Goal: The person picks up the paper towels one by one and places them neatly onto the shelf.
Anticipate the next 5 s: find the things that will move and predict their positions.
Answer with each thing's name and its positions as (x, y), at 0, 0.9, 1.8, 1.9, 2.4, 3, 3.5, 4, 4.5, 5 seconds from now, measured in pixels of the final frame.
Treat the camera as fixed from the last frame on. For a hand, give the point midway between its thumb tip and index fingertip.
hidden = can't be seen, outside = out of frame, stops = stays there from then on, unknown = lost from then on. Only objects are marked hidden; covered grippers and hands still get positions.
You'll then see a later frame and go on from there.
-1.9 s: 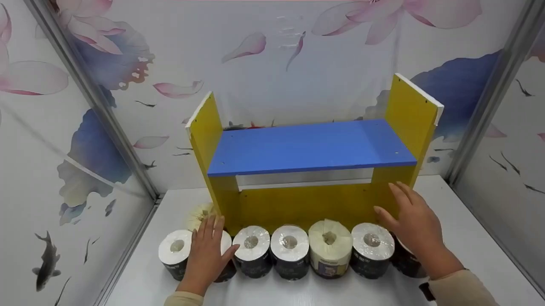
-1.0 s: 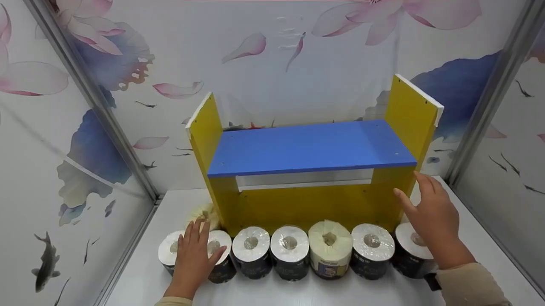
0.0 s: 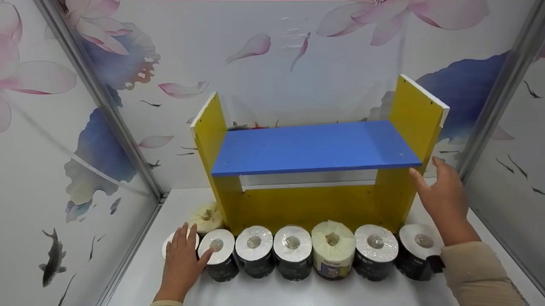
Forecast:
left hand: (209, 238) (194, 247) (185, 251) (185, 251) (181, 252) (179, 252) (181, 252) (184, 250) stops
right hand: (425, 164) (425, 155) stops

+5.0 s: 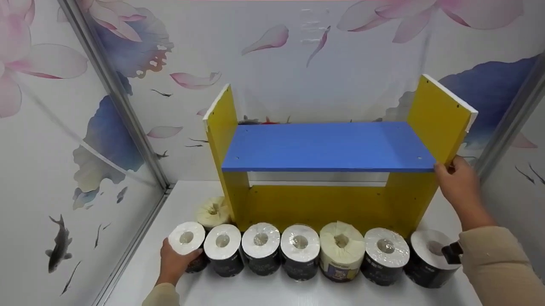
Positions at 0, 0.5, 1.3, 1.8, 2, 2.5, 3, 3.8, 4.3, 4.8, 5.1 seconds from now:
black-wrapped white paper roll: (190, 247) (188, 246) (182, 252) (176, 252) (175, 249) (174, 238) (178, 227) (195, 218) (204, 206) (211, 197) (214, 193)
left hand: (191, 243) (190, 243) (183, 248) (176, 248) (175, 245) (173, 234) (176, 224) (196, 213) (202, 202) (208, 195) (210, 191)

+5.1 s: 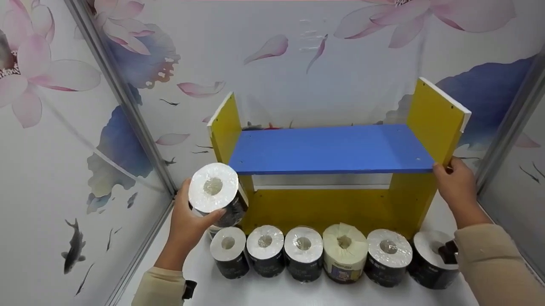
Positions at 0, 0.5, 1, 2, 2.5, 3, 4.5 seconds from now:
black-wrapped white paper roll: (218, 195) (225, 186) (233, 168) (242, 150) (245, 145) (246, 143) (250, 140)
left hand: (215, 193) (223, 183) (232, 165) (242, 143) (248, 138) (247, 135) (250, 130)

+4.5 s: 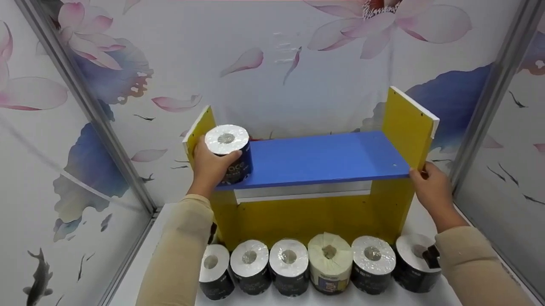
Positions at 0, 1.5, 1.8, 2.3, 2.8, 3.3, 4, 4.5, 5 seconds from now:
left hand: (228, 144) (227, 141) (230, 140) (232, 148) (221, 169) (203, 184) (182, 195) (179, 206) (183, 218)

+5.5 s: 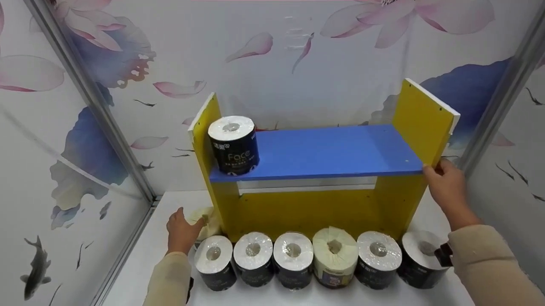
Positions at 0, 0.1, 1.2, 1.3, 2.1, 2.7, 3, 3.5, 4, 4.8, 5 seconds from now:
left hand: (197, 214) (199, 215) (207, 219) (208, 219) (209, 222) (211, 221) (210, 222) (209, 223) (210, 223) (200, 218) (198, 218)

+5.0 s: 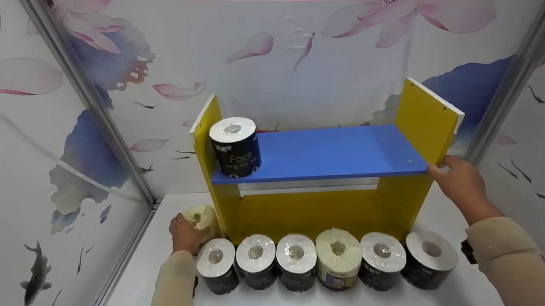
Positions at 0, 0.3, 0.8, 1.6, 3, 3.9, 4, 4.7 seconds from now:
cream-wrapped paper roll: (200, 226) (197, 227) (191, 228) (184, 225) (191, 221) (203, 222) (206, 222) (229, 223)
left hand: (199, 221) (195, 221) (189, 220) (182, 216) (190, 212) (202, 213) (204, 213) (226, 214)

